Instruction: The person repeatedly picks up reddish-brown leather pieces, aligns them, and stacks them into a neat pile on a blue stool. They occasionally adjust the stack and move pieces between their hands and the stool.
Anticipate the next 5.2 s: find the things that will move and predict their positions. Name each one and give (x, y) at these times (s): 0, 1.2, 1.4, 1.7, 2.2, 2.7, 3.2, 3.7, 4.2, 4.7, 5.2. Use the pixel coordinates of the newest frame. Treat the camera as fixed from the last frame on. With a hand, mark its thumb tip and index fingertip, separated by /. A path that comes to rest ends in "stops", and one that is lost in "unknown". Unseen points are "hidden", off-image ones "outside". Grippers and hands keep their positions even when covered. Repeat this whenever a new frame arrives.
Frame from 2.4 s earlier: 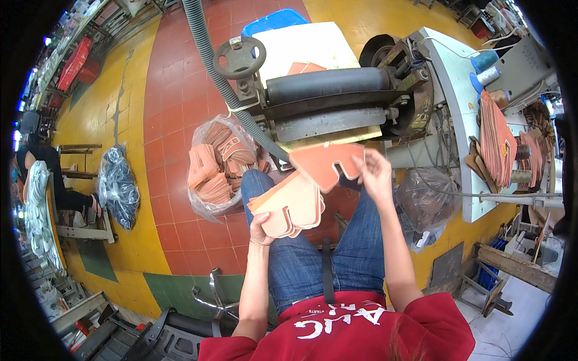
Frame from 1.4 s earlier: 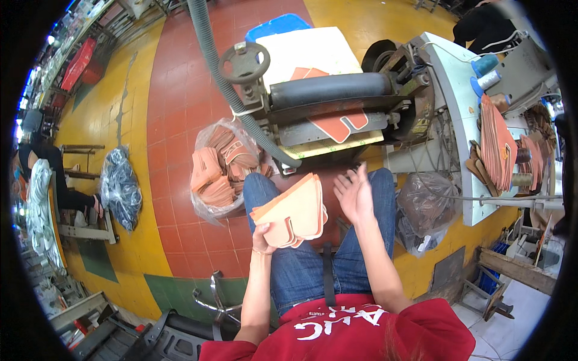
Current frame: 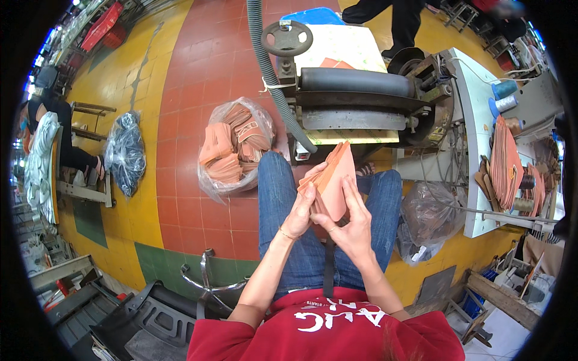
stack of reddish-brown leather pieces: (331, 182) (322, 192) (329, 193) (324, 193) (331, 200) (320, 201) (312, 182) (287, 191) (299, 193) (313, 178) (315, 178)
notched reddish-brown leather piece: hidden hidden hidden hidden hidden (322, 205) (326, 199) (351, 126) hidden hidden hidden
notched reddish-brown leather piece: hidden hidden hidden hidden hidden hidden hidden (287, 195) (298, 197) (314, 183) (316, 183)
left hand: (311, 183)/(324, 164) (324, 214)/(311, 173) (337, 216)/(319, 174) (321, 212)/(313, 175) (309, 202)/(320, 174) (300, 196)/(312, 176) (270, 184)/(293, 169) (242, 194)/(268, 176) (259, 190)/(278, 175) (289, 176)/(303, 157) (288, 179)/(302, 162)
right hand: (316, 216)/(345, 180) (368, 207)/(352, 199) (334, 230)/(346, 200) (386, 202)/(384, 188) (363, 195)/(374, 183) (337, 200)/(354, 191) (353, 195)/(360, 188) (383, 127)/(387, 124) (382, 144)/(369, 143) (326, 183)/(348, 162) (326, 183)/(347, 165)

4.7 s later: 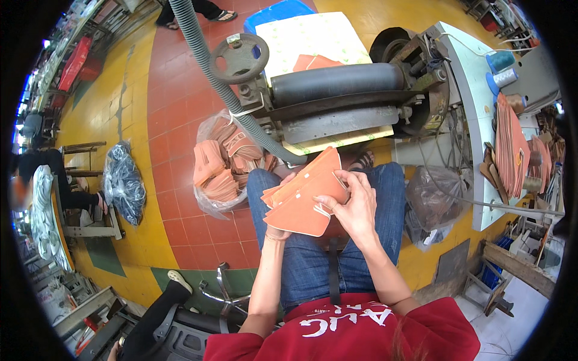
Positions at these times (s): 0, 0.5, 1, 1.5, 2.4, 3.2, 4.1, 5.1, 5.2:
stack of reddish-brown leather pieces: (305, 196) (307, 194) (303, 180) (288, 198) (305, 194) (292, 199) (304, 199) stops
notched reddish-brown leather piece: (307, 200) (309, 199) (301, 197) (360, 119) hidden hidden hidden hidden hidden
notched reddish-brown leather piece: hidden hidden hidden (286, 204) (307, 199) (359, 106) hidden hidden hidden
notched reddish-brown leather piece: hidden hidden hidden hidden hidden (293, 198) (305, 201) (338, 233) (346, 188)
left hand: (278, 200)/(292, 172) (279, 202)/(292, 176) (267, 198)/(285, 178) (249, 210)/(268, 189) (281, 200)/(291, 175) (273, 216)/(273, 187) (274, 208)/(291, 185) (286, 208)/(292, 188) (282, 207)/(289, 190)
right hand: (319, 199)/(340, 173) (320, 198)/(340, 174) (317, 209)/(326, 206) (380, 121)/(382, 116) (325, 192)/(340, 181) (354, 144)/(379, 136) (331, 190)/(337, 187) (339, 221)/(332, 216) (353, 182)/(356, 180)

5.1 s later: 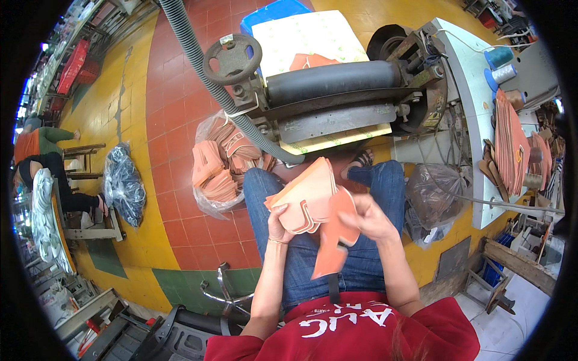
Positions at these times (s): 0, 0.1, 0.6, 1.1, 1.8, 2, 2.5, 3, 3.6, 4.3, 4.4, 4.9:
stack of reddish-brown leather pieces: (303, 197) (299, 198) (289, 207) (297, 204) (303, 200) (308, 201) (345, 212) (331, 202) (302, 204) stops
notched reddish-brown leather piece: (336, 233) (343, 187) (338, 129) hidden hidden hidden hidden hidden hidden hidden hidden hidden
notched reddish-brown leather piece: hidden hidden hidden hidden hidden hidden hidden (337, 199) (339, 156) (342, 114) (342, 114) hidden
left hand: (284, 207)/(290, 188) (280, 207)/(287, 189) (269, 219)/(273, 195) (276, 217)/(283, 194) (275, 205)/(291, 187) (283, 207)/(295, 186) (327, 231)/(333, 194) (313, 211)/(319, 190) (290, 213)/(288, 188) (285, 214)/(289, 188) stops
right hand: (337, 220)/(329, 216) (351, 181)/(354, 179) (356, 131)/(354, 130) (371, 153)/(370, 146) (328, 195)/(337, 190) (328, 220)/(339, 214) (386, 184)/(378, 182) (308, 254)/(318, 232) (371, 166)/(371, 165) (360, 165)/(362, 160) (364, 150)/(365, 147) (350, 157)/(347, 150)

